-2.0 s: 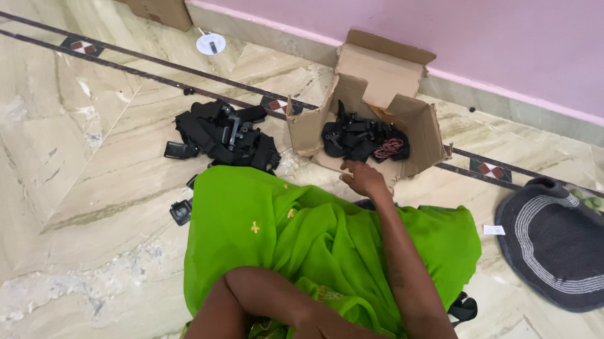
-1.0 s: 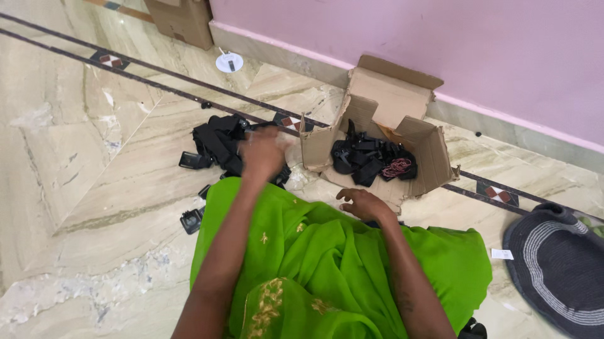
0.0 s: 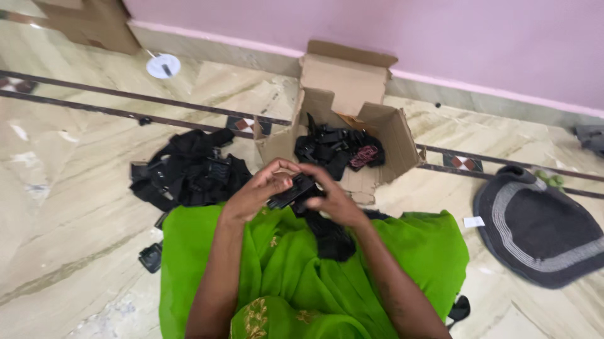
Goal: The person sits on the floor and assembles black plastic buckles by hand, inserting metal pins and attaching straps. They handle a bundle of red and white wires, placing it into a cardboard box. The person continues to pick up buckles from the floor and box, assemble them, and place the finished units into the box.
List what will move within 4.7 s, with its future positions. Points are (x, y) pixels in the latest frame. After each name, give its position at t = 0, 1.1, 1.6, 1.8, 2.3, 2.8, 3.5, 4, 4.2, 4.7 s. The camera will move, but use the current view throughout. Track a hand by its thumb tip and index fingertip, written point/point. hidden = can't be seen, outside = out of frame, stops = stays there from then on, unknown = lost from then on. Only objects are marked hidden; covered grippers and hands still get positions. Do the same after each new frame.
black strap with plastic buckle mount: (300, 193) (293, 177) (298, 177) (300, 184) (301, 195) (301, 194) (293, 192) (293, 203) (298, 207) (298, 208)
left hand: (291, 183)/(297, 171) (286, 167)/(285, 156) (295, 173)/(292, 164) (297, 179)/(298, 171) (300, 183)/(303, 170) (297, 174)/(305, 169) (288, 169)/(296, 158) (295, 170)/(314, 177) (307, 180)/(317, 181) (306, 182)/(312, 179)
right hand: (303, 202)/(303, 168) (307, 187)/(310, 180) (306, 186)/(310, 182) (318, 177)/(317, 174) (313, 186)/(312, 181) (310, 185)/(310, 186) (336, 167)/(332, 170) (326, 172)/(322, 168) (318, 175)/(319, 175) (321, 175)/(316, 172)

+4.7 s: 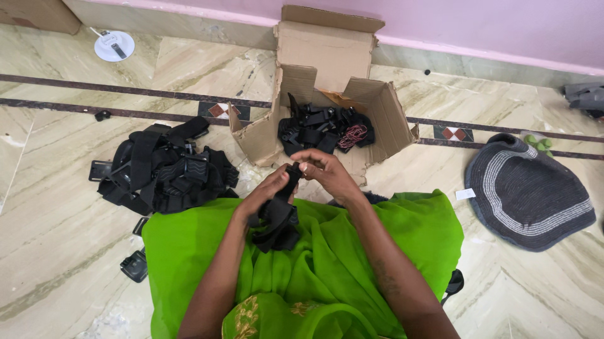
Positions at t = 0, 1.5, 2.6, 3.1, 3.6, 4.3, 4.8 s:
black strap with plastic buckle mount: (279, 207) (298, 189) (289, 203) (283, 189) (283, 194) stops
left hand: (284, 173)/(290, 166) (286, 177)/(284, 174) (297, 196)/(297, 181) (290, 183)/(281, 167) (290, 187)/(285, 172) (287, 186)/(282, 172) (286, 185)/(282, 174)
right hand: (300, 166)/(294, 162) (305, 167)/(298, 160) (311, 157)/(308, 156) (294, 168)/(310, 175) (291, 174)/(301, 169) (292, 178)/(305, 168) (297, 174)/(292, 163)

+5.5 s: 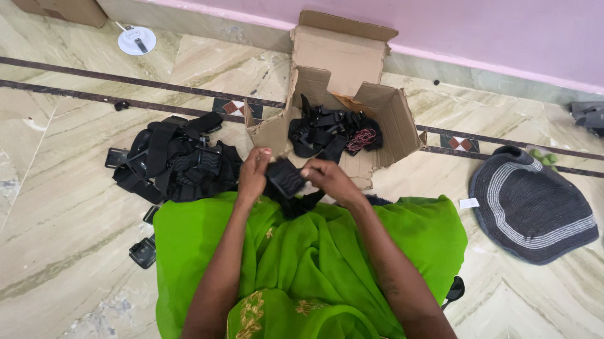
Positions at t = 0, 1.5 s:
black strap with plastic buckle mount: (288, 184) (297, 161)
left hand: (268, 151)/(269, 150) (265, 165)/(265, 162)
right hand: (303, 172)/(304, 179) (307, 178)/(312, 138)

